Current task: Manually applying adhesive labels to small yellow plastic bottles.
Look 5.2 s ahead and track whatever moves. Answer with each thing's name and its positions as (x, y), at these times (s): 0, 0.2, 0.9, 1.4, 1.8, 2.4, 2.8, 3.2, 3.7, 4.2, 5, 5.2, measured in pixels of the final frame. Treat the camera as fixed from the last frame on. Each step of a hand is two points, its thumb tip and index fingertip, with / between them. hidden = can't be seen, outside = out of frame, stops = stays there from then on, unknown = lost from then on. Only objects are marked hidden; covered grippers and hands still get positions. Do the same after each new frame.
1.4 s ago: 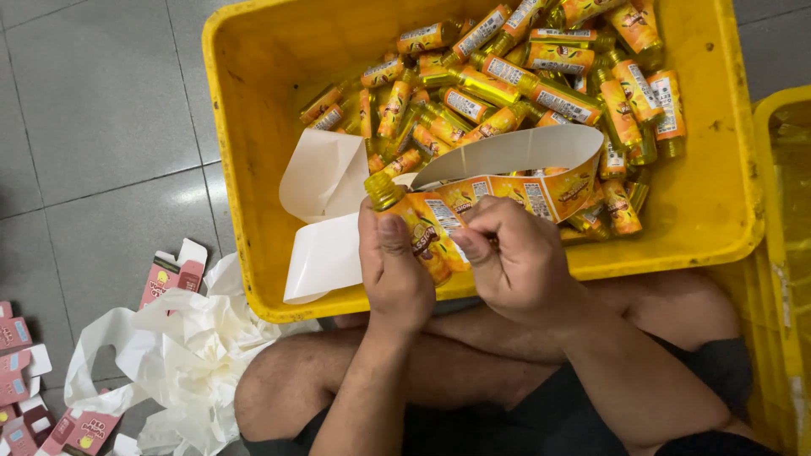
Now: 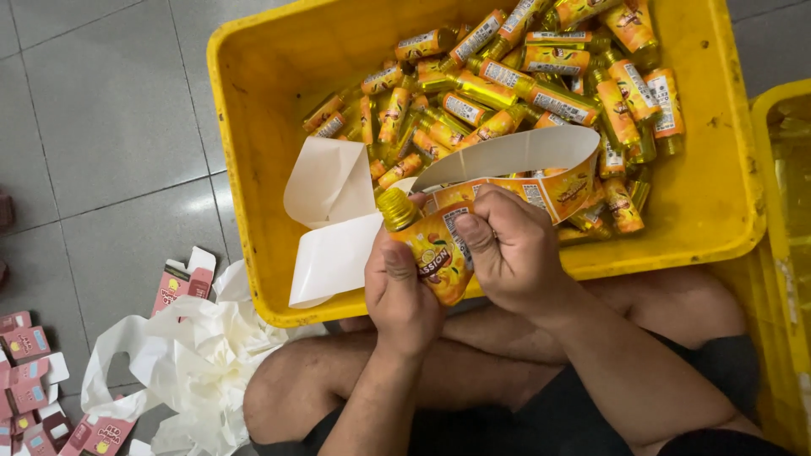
small yellow plastic bottle with orange label: (423, 247) (424, 250) (429, 245) (435, 252) (439, 253) (428, 252) (403, 233) (408, 242) (402, 237) (366, 96) stops
strip of orange labels on white backing paper: (488, 187) (488, 187) (488, 187) (488, 187) (488, 187) (488, 187) (488, 187) (488, 187) (488, 187) (441, 212) (446, 171) (434, 194)
left hand: (378, 249)/(415, 201) (387, 258)/(405, 200) (388, 247)/(410, 199) (393, 253)/(418, 205) (394, 253)/(421, 206) (405, 253)/(432, 214) (399, 237)/(370, 190) (416, 243)/(397, 228) (370, 218)/(385, 229) (409, 226)/(376, 179) (412, 237)/(393, 182) (414, 244)/(397, 187)
right hand: (459, 207)/(478, 244) (462, 212)/(473, 251) (461, 210)/(470, 235) (455, 213)/(464, 233) (454, 219)/(461, 238) (444, 242)/(435, 212) (427, 263)/(413, 223) (437, 252)/(419, 227) (438, 231)/(410, 224) (463, 198)/(471, 139) (418, 242)/(416, 218) (428, 240)/(417, 232)

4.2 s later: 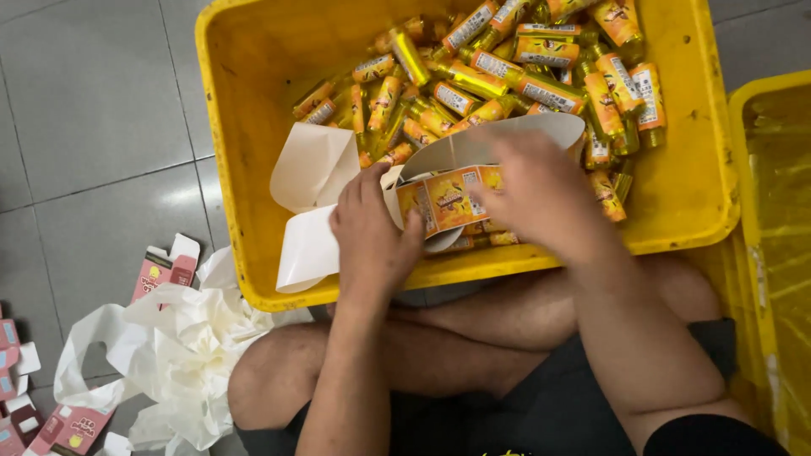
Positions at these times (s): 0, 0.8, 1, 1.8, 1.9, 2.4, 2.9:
strip of orange labels on white backing paper: (450, 196) (457, 154) (443, 178) (410, 215) (405, 202) (527, 185) (527, 185)
single orange adhesive label: hidden hidden hidden (468, 193) (516, 163) (475, 228) (763, 345)
left hand: (414, 213)/(383, 165) (419, 222)/(402, 166) (421, 229)/(406, 171) (371, 227)/(362, 177) (338, 229)/(327, 180) (510, 294)/(443, 198) (756, 369)/(799, 314)
right hand: (470, 187)/(480, 127) (425, 227)/(424, 203) (435, 226)/(424, 218) (501, 156)/(484, 172) (552, 130)/(540, 142) (513, 274)/(501, 218) (757, 359)/(756, 339)

